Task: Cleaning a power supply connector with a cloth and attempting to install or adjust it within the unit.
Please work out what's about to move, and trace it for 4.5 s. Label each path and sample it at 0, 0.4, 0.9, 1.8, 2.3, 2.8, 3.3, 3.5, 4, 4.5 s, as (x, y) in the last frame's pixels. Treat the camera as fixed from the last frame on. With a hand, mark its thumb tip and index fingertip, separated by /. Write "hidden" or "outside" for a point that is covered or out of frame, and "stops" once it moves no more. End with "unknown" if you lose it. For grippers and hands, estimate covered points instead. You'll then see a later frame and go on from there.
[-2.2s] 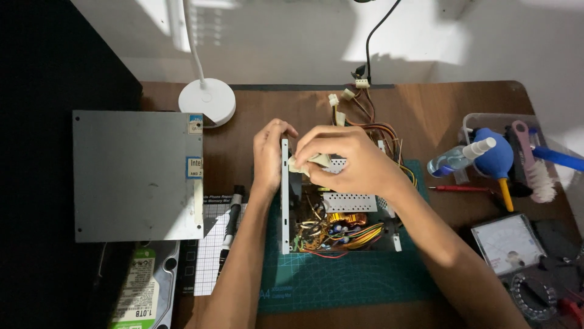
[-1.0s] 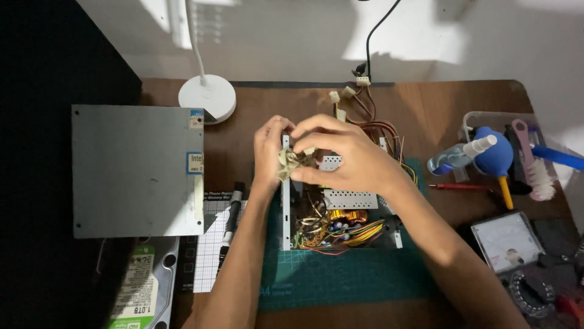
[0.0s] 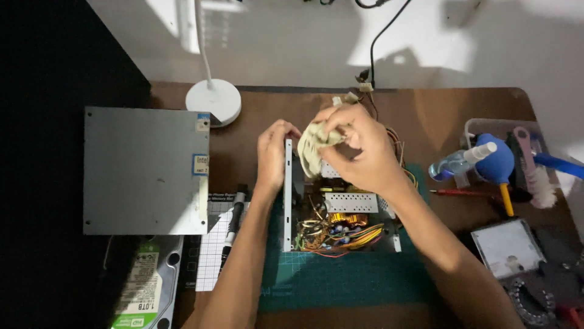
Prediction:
pale yellow cleaning cloth: (313, 147) (295, 149) (294, 160) (295, 161) (323, 145) (296, 168) (283, 195) (282, 173) (277, 169) (280, 181)
right hand: (316, 144)/(321, 132) (306, 163)/(300, 143) (311, 163)/(288, 155) (305, 171)/(291, 151) (308, 145)/(322, 152) (309, 184)/(292, 156) (301, 205)/(288, 186) (300, 183)/(293, 169) (301, 189)/(295, 171) (307, 197)/(288, 184)

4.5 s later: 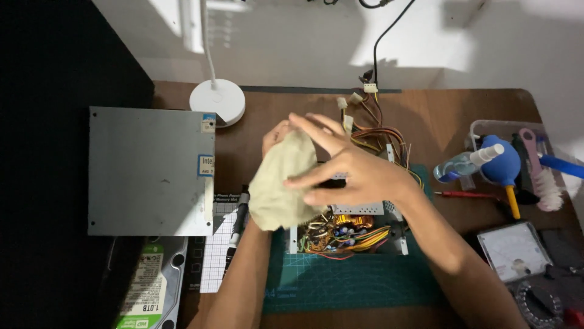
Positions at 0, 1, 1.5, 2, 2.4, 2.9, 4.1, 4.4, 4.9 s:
pale yellow cleaning cloth: (283, 183) (277, 227) (282, 170) (284, 179) (279, 172) (295, 168) (322, 166) (316, 171) (300, 159)
right hand: (310, 199)/(290, 186) (293, 259)/(267, 174) (297, 183)/(291, 178) (306, 243)/(284, 177) (303, 206)/(287, 178) (334, 144)/(320, 161) (322, 169)/(305, 162) (319, 171)/(299, 167) (307, 159)/(310, 153)

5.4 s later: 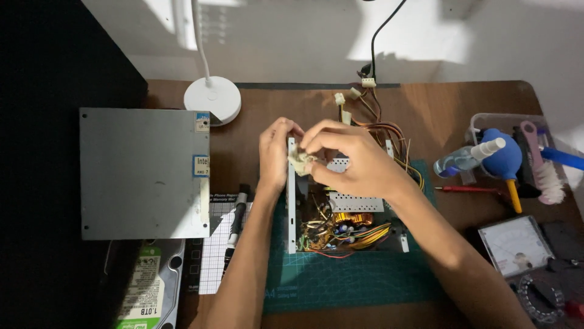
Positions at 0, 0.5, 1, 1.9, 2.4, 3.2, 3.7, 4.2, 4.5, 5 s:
pale yellow cleaning cloth: (300, 161) (305, 181) (306, 146) (302, 153) (302, 159) (299, 177) (298, 170) (299, 165) (304, 169) (303, 164)
right hand: (309, 164)/(305, 165) (316, 189)/(319, 185) (316, 156)/(313, 137) (305, 157)/(299, 160) (308, 152)/(305, 149) (302, 176)/(300, 176) (308, 164)/(291, 167) (311, 160)/(290, 151) (311, 177)/(298, 173) (310, 168)/(296, 148)

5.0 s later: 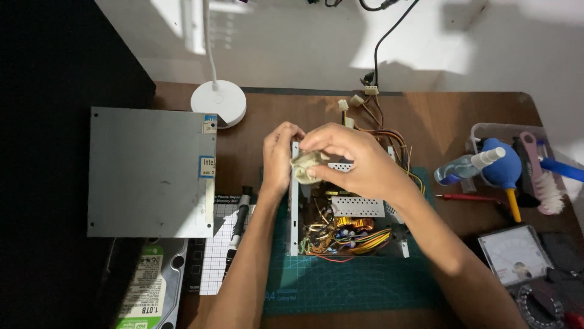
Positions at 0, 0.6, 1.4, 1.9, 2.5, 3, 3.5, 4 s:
right hand: (314, 172)/(301, 151) (308, 165)/(309, 167) (306, 172)/(303, 165) (319, 156)/(311, 146) (318, 165)/(309, 160) (317, 168)/(301, 165) (317, 161)/(298, 162) (314, 156)/(304, 163)

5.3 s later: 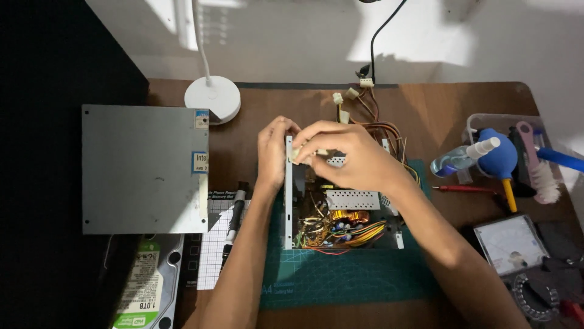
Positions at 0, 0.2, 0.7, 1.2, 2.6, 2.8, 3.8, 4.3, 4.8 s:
pale yellow cleaning cloth: (302, 155) (307, 157) (337, 139) (327, 149) (318, 139) (317, 141) (322, 167) (322, 161) (317, 176)
right hand: (309, 161)/(297, 164) (312, 162)/(297, 164) (329, 135)/(317, 143) (320, 159)/(316, 145) (317, 138)/(305, 123) (320, 133)/(305, 126) (318, 178)/(304, 146) (322, 159)/(318, 167) (329, 163)/(319, 173)

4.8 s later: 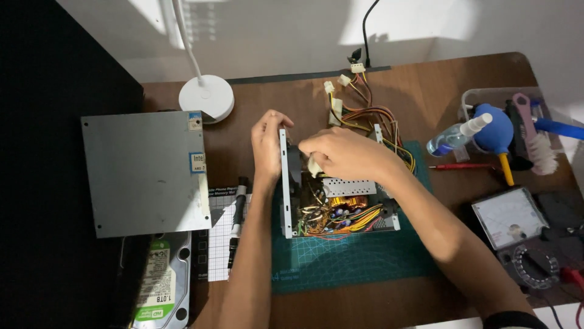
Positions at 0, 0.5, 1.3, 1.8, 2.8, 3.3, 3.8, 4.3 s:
pale yellow cleaning cloth: (314, 166) (315, 167) (312, 158) (294, 136) (285, 153) (290, 167) (302, 140) (303, 179)
left hand: (281, 117)/(292, 127) (272, 106)/(288, 120) (280, 91)/(281, 116) (286, 102)/(288, 129) (287, 102)/(286, 134) stops
right hand: (324, 153)/(315, 163) (325, 158)/(313, 165) (321, 146)/(312, 159) (304, 130)/(294, 128) (312, 145)/(284, 155) (298, 182)/(286, 167) (300, 143)/(308, 135) (308, 195)/(297, 195)

